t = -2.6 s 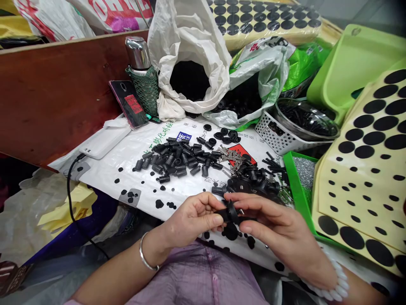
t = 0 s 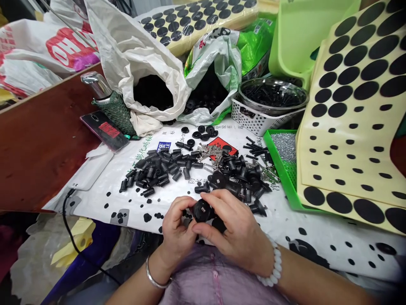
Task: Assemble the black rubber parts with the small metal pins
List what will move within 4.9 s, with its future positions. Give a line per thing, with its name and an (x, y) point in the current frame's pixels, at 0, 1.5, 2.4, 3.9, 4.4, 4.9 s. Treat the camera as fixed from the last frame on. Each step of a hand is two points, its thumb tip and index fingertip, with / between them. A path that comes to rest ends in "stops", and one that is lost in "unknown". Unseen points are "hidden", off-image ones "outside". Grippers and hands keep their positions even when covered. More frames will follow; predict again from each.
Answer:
black rubber plug with flange: (202, 211) (207, 211) (205, 217) (207, 205) (204, 212) (206, 221)
left hand: (200, 219)/(195, 206) (196, 207)/(200, 206) (220, 235)/(212, 201) (207, 218)/(210, 212) (204, 229)/(195, 193) (209, 239)/(211, 208)
right hand: (196, 225)/(199, 199) (218, 209)/(214, 209) (217, 215)/(214, 216) (220, 214)/(213, 198) (213, 222)/(205, 209) (217, 224)/(208, 212)

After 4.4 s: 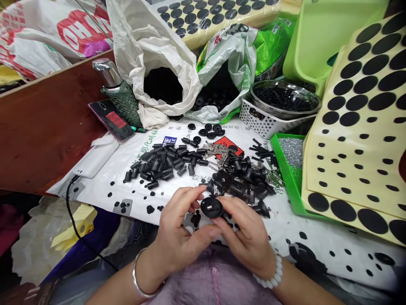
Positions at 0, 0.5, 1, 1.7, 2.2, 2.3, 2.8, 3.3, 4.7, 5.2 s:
black rubber plug with flange: (211, 208) (213, 217) (212, 214) (212, 204) (202, 199) (201, 198) (194, 192) (187, 194) hidden hidden
left hand: (212, 225)/(204, 188) (215, 234)/(219, 205) (208, 218)/(217, 201) (204, 211)/(208, 190) (194, 203)/(197, 187) (193, 202)/(196, 186) (189, 196)/(192, 183) (184, 198)/(189, 185) (188, 175)/(193, 169) (204, 139)/(205, 136)
right hand: (218, 218)/(212, 205) (221, 221)/(214, 208) (222, 221)/(214, 207) (221, 213)/(215, 198) (206, 206)/(202, 196) (205, 204)/(200, 194) (195, 201)/(200, 195) (188, 200)/(195, 210) (234, 143)/(235, 145) (239, 140)/(237, 140)

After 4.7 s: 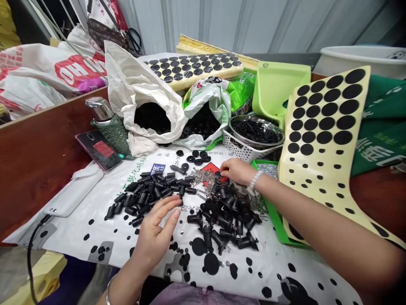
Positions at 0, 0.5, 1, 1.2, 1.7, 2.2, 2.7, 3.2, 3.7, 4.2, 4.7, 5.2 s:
small metal pin: hidden (221, 165) (254, 184) (260, 216) (260, 269) (263, 247) (264, 230) (268, 232) (271, 234) (244, 230) (231, 240) (236, 248)
black rubber disc: hidden hidden hidden hidden hidden hidden hidden hidden (196, 158) (221, 225) (216, 235) (218, 239)
left hand: (177, 211)/(182, 203) (192, 171)/(193, 167) (213, 158)/(210, 154) (217, 160)/(214, 161) (260, 178)/(258, 174) (272, 220)/(276, 225) (257, 229)/(257, 235) (196, 163)/(194, 160) (195, 162)/(195, 157) (216, 223)/(225, 212) (212, 221)/(228, 229) (216, 220)/(228, 238)
right hand: (220, 172)/(222, 173) (224, 169)/(223, 168) (262, 186)/(257, 190) (271, 218)/(264, 222) (271, 264)/(264, 266) (276, 224)/(269, 230) (275, 235)/(268, 228) unknown

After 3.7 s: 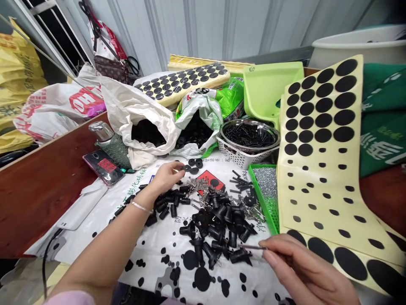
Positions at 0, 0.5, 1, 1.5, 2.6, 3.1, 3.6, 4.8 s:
small metal pin: (252, 247) (215, 244) (205, 254) (208, 263) hidden hidden hidden hidden
black rubber disc: (187, 168) (199, 238) (195, 248) (198, 252) (207, 247) (205, 253) (205, 263) (200, 260)
left hand: (185, 172)/(186, 167) (192, 236)/(205, 224) (192, 234)/(209, 242) (196, 233)/(210, 252) (211, 257)/(212, 236) (204, 253)/(210, 248) (203, 256)/(213, 264) (198, 258)/(204, 269)
right hand: (266, 257)/(262, 251) (231, 253)/(225, 248) (223, 262)/(214, 255) (224, 276)/(216, 271) (219, 256)/(212, 253) (213, 261)/(207, 261) (213, 265)/(206, 267) (198, 277)/(197, 247)

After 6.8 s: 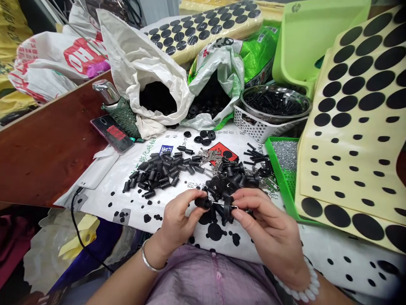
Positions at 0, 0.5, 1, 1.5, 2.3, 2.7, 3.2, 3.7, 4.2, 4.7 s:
black rubber disc: (227, 208) (214, 215) (213, 211) (206, 210) (203, 216) (205, 211) (205, 214) (212, 191) hidden hidden
black rubber sleeve: (203, 203) (206, 211) (205, 208) (199, 210) (196, 218) (198, 212) (197, 214) (207, 197) hidden hidden
left hand: (202, 206)/(203, 193) (202, 213)/(210, 204) (204, 211)/(209, 202) (199, 213)/(203, 203) (200, 221)/(206, 217) (198, 217)/(203, 213) (201, 220)/(208, 213) (207, 204)/(206, 183) (204, 190)/(203, 173) (210, 189)/(207, 170)
right hand: (238, 211)/(235, 209) (226, 221)/(218, 217) (217, 223)/(210, 201) (209, 223)/(207, 202) (205, 226)/(193, 204) (197, 235)/(196, 198) (201, 232)/(201, 197) (214, 195)/(214, 183) (221, 153)/(222, 151) (210, 153)/(211, 149)

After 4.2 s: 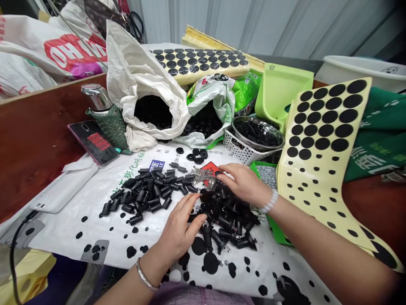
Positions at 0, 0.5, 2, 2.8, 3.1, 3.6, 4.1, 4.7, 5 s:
small metal pin: hidden hidden (209, 185) (244, 209) (258, 207) (252, 212) (244, 230) hidden hidden
black rubber disc: hidden hidden hidden (202, 157) (206, 160) (230, 205) (228, 219) (225, 230) (219, 228)
left hand: (202, 215)/(200, 195) (207, 213)/(203, 192) (210, 194)/(210, 194) (205, 162)/(203, 160) (211, 164)/(207, 159) (235, 211)/(237, 196) (228, 228)/(231, 209) (230, 244)/(229, 219) (227, 244)/(222, 215)
right hand: (218, 176)/(217, 173) (203, 172)/(204, 168) (213, 179)/(210, 178) (259, 216)/(253, 212) (272, 215)/(268, 212) (267, 223)/(261, 217) (256, 237)/(243, 232) (243, 237)/(232, 236) (233, 233)/(224, 233)

